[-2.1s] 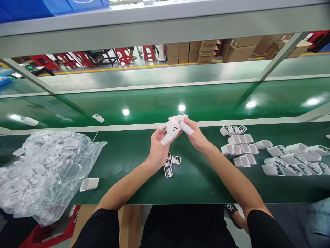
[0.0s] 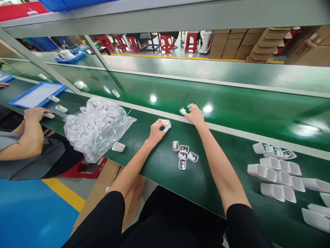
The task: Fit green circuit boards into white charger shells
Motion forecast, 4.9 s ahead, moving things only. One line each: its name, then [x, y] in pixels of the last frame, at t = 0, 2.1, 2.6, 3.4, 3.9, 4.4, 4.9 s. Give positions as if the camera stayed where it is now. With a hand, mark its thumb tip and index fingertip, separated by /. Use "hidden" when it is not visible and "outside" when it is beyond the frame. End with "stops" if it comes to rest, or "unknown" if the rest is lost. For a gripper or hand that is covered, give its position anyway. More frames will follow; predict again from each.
white charger shell: [166, 124] [171, 102] [163, 108] stops
green circuit board: [183, 111] [199, 129] [212, 118] [244, 194] [278, 221] [264, 218] [234, 207]
white charger shell: hidden hidden hidden hidden hidden [230, 188] [214, 194]
left hand: [171, 127]/[168, 127] [173, 105]/[170, 105] [176, 105]/[172, 102] [249, 213]/[245, 192] [263, 182]/[261, 162] [230, 186]/[235, 183] [216, 190]/[217, 189]
right hand: [182, 112]/[187, 110] [194, 129]/[196, 127] [208, 122]/[212, 112] [224, 203]/[243, 184] [270, 219]/[283, 217] [257, 220]/[268, 211] [222, 214]/[237, 204]

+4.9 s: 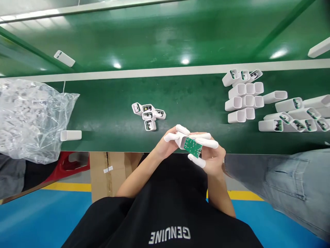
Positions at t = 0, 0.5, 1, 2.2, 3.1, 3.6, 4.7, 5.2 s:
green circuit board: [193, 146] [191, 148] [190, 146] [191, 135] hidden hidden hidden hidden
white charger shell: [181, 141] [183, 141] [182, 140] [187, 141] [177, 143] [177, 141] [173, 119] [111, 92]
left hand: [182, 137]/[185, 135] [183, 137]/[187, 135] [182, 137]/[187, 136] [186, 139]/[189, 128] [172, 155]/[172, 135] [177, 148]/[173, 138] [165, 117]/[170, 114] [110, 97]/[106, 93]
right hand: [188, 154]/[197, 142] [186, 155]/[194, 144] [185, 152]/[192, 140] [188, 144]/[194, 138] [181, 150]/[181, 138] [180, 138]/[180, 139] [170, 114]/[172, 115] [181, 105]/[171, 103]

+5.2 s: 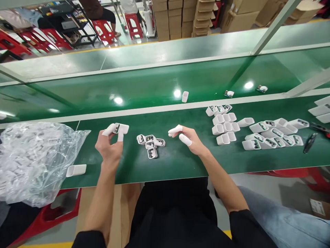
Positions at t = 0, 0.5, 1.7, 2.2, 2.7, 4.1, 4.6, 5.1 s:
white charger shell: [122, 129] [120, 131] [124, 100] [118, 101] stops
white charger shell: [185, 96] [185, 96] [185, 96] [185, 96] [128, 94] [143, 100] stops
green circuit board: [229, 94] [229, 94] [229, 94] [229, 94] [181, 95] [142, 97] stops
left hand: [122, 133]/[118, 130] [120, 130]/[116, 129] [127, 99]/[124, 98] [149, 106]/[143, 95] [147, 101]/[146, 99] [154, 107]/[153, 101] stops
right hand: [177, 137]/[170, 135] [174, 134]/[170, 135] [172, 133]/[171, 134] [178, 120]/[179, 121] [183, 93]/[187, 90] [149, 104]/[151, 94] [150, 107]/[150, 97] [151, 104]/[152, 96]

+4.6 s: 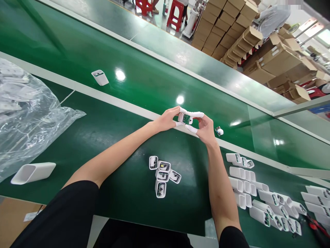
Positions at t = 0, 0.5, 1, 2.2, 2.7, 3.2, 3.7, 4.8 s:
white charger shell: [181, 117] [183, 118] [182, 117] [212, 116] [231, 116] hidden hidden outside
left hand: [179, 122]/[184, 117] [179, 122]/[186, 116] [178, 122]/[186, 116] [194, 128]/[191, 110] [209, 129]/[194, 110] [216, 118]/[198, 112] [233, 241]/[227, 194] unknown
right hand: [184, 127]/[189, 115] [186, 124]/[190, 115] [185, 124]/[189, 115] [205, 113]/[196, 107] [184, 121]/[185, 115] [177, 119]/[176, 120] [240, 198]/[220, 176] outside

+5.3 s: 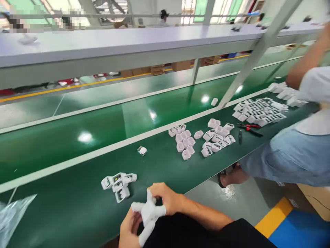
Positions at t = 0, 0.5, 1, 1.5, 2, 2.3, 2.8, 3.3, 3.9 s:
white charger shell: [148, 212] [124, 229] [107, 239] [126, 219] [129, 204] [131, 199] [133, 199] [136, 199] [102, 211]
left hand: [155, 217]/[142, 204] [112, 247]/[122, 230] outside/[107, 238] [115, 238]/[124, 215] [121, 213]/[132, 200] [120, 205]/[130, 197] [124, 201]/[134, 190] [128, 202]/[138, 194] [104, 217]/[88, 228]
right hand: [143, 222]/[154, 204] [102, 237]/[127, 230] [79, 243]/[112, 234] [102, 217]/[131, 213] [113, 191]/[137, 192] [124, 186]/[137, 192] [128, 186]/[136, 198] [133, 190]/[140, 197] [136, 170]/[150, 176]

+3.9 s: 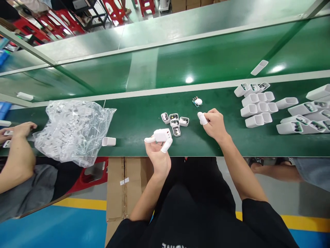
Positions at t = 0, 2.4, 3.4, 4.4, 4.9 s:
white charger shell: [162, 135] [120, 74] stops
green circuit board: [197, 101] hidden [202, 104] [193, 104] [192, 106]
white charger shell: [259, 68] hidden [190, 75] [190, 110] [190, 110]
left hand: [171, 138]/[157, 140] [190, 82]/[194, 70] [198, 83]/[190, 77] [191, 113]/[191, 105] [191, 112]/[191, 105]
right hand: [197, 113]/[208, 125] [195, 108]/[196, 102] [195, 103]/[199, 101] [191, 113]/[195, 99] [191, 115]/[194, 101]

